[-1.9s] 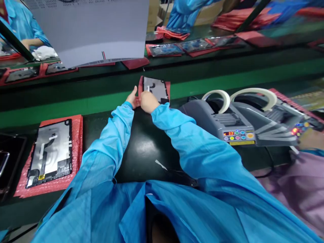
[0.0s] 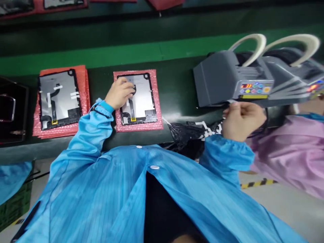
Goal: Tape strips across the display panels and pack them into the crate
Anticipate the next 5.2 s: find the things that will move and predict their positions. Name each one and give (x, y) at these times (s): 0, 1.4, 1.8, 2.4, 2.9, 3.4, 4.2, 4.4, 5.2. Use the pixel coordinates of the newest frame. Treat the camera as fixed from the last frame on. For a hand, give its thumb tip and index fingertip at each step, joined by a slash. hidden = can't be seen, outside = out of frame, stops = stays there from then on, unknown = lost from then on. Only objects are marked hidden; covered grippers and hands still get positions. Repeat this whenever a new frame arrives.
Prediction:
white tape strip: (232, 102) (131, 88) (131, 88) hidden hidden hidden hidden hidden hidden
white tape strip: hidden (229, 100) (242, 101) (267, 102) (206, 81) (170, 81) (161, 84) (160, 84) (155, 94)
white tape strip: hidden hidden hidden (246, 100) (182, 96) (157, 96) (152, 98) (152, 99) (149, 97)
left hand: (132, 95)/(134, 95) (133, 98)/(134, 90) (132, 92)/(134, 85) (141, 94)/(139, 87) (154, 89)/(150, 88) (157, 93)/(150, 98) (150, 97)/(147, 98) (150, 97)/(147, 99) (152, 89)/(148, 90)
right hand: (228, 99)/(225, 104) (187, 91)/(187, 99) (244, 105)/(242, 107) (244, 105)/(261, 106) (186, 100)/(206, 92) (159, 93)/(172, 85) (154, 97)/(162, 89) (155, 98)/(162, 89) (154, 93)/(159, 93)

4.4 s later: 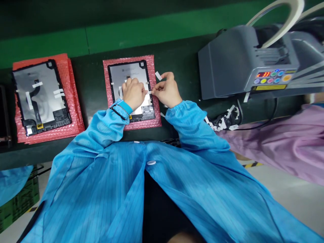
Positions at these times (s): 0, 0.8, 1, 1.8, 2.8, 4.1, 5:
black-framed display panel: (132, 91) (132, 91) (132, 91) (132, 91) (132, 91) (46, 97) (37, 97)
red bubble wrap sleeve: (132, 92) (132, 92) (132, 92) (132, 92) (132, 92) (47, 100) (41, 102)
white tape strip: (158, 76) (152, 88) (150, 87) (148, 89) hidden (59, 90) hidden
white tape strip: (149, 92) (145, 91) (145, 91) hidden hidden (61, 94) hidden
white tape strip: (247, 97) (247, 97) (247, 97) (247, 97) (247, 97) (247, 97) (259, 93)
left hand: (147, 90)/(143, 93) (149, 81)/(144, 83) (147, 84)/(143, 87) (145, 86)/(141, 89) (141, 87)/(138, 85) (4, 92)/(2, 90) (179, 48)/(174, 49)
right hand: (152, 92)/(161, 81) (151, 86)/(156, 87) (152, 84)/(155, 88) (148, 86)/(150, 88) (154, 96)/(148, 90) (56, 88)/(55, 68) (263, 91)/(244, 103)

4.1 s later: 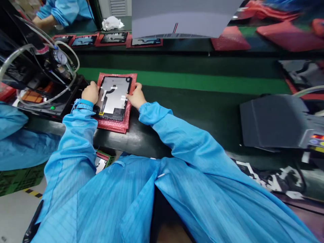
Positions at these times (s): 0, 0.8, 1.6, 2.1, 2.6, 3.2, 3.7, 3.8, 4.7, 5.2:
black-framed display panel: (305, 74) (305, 74) hidden hidden (248, 69) (186, 123) (180, 120) stops
red bubble wrap sleeve: (304, 86) (304, 86) hidden hidden (239, 79) (184, 130) (179, 127) stops
white tape strip: (306, 157) (323, 157) (291, 157) (287, 154) (277, 154) (243, 144) (192, 112) (186, 112) (176, 111) hidden
left hand: (98, 88)/(96, 87) (228, 96)/(223, 95) unknown
right hand: (124, 95)/(129, 84) outside/(305, 164) (280, 162)/(275, 162) (277, 160)/(273, 161) (271, 159)/(259, 161) (244, 147)/(235, 150) (190, 113)/(193, 116) (185, 113)/(187, 115) (179, 112)/(187, 114) (309, 161)/(298, 163)

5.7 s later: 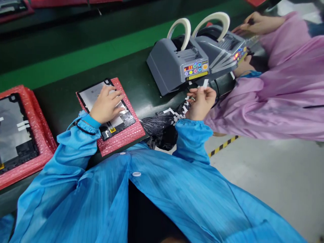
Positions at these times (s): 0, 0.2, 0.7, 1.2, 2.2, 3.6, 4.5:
white tape strip: (206, 84) (208, 80) (173, 78) (132, 80) (126, 88) (122, 101) hidden
white tape strip: hidden (191, 83) (154, 94) (127, 97) (125, 104) (23, 133) (23, 133)
left hand: (123, 108)/(126, 98) (130, 108)/(132, 100) (142, 100)/(139, 96) (123, 96)/(120, 101) (122, 102)/(119, 104) (117, 100)/(116, 104) (91, 106)/(87, 110)
right hand: (202, 87)/(201, 91) (199, 82)/(203, 86) (156, 96)/(171, 86) (126, 96)/(136, 84) (126, 102)/(127, 92) (121, 100)/(124, 100) (124, 98)/(124, 97)

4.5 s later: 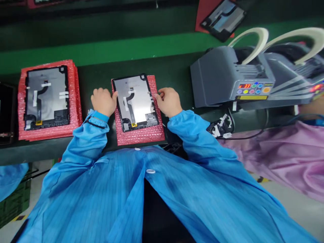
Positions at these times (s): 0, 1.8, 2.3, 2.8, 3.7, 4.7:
black-framed display panel: (135, 103) (44, 100) stops
red bubble wrap sleeve: (138, 110) (47, 102) stops
black-framed display panel: (223, 19) (223, 19) (195, 3) (167, 24) (138, 90) (131, 99)
red bubble wrap sleeve: (214, 17) (214, 17) outside (152, 25) (132, 99) (131, 100)
white tape strip: (131, 92) (42, 86) stops
left hand: (122, 93)/(116, 96) (1, 93)/outside (124, 103)/(129, 104) (121, 85)/(118, 83) (118, 114)/(114, 104) (117, 111)/(116, 108)
right hand: (155, 95)/(155, 94) (102, 55)/(100, 56) (191, 20)/(188, 27) (171, 36)/(168, 35) (157, 91)/(157, 92) (237, 106)/(234, 110)

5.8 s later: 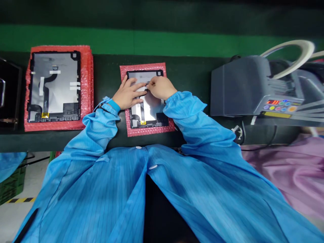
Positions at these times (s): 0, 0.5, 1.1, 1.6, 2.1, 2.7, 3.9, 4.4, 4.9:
white tape strip: (254, 120) (254, 120) (265, 119) (289, 124) (297, 123) (214, 81) (179, 85) (179, 83) (169, 95)
white tape strip: hidden hidden hidden hidden (260, 116) (186, 104) (165, 101) (162, 101) (161, 101)
left hand: (143, 102)/(146, 96) (143, 101)/(146, 90) (157, 101)/(159, 94) (170, 107)/(174, 103) (168, 110)/(169, 106) (190, 102)/(176, 103) (161, 98)/(157, 101) (160, 96)/(154, 95) (163, 91)/(157, 94)
right hand: (147, 87)/(148, 90) (163, 91)/(173, 93) (268, 123)/(264, 126) (292, 128)/(270, 131) (262, 120)/(282, 128) (188, 101)/(207, 90) (166, 100)/(178, 91) (167, 99)/(178, 89) (170, 91)/(173, 95)

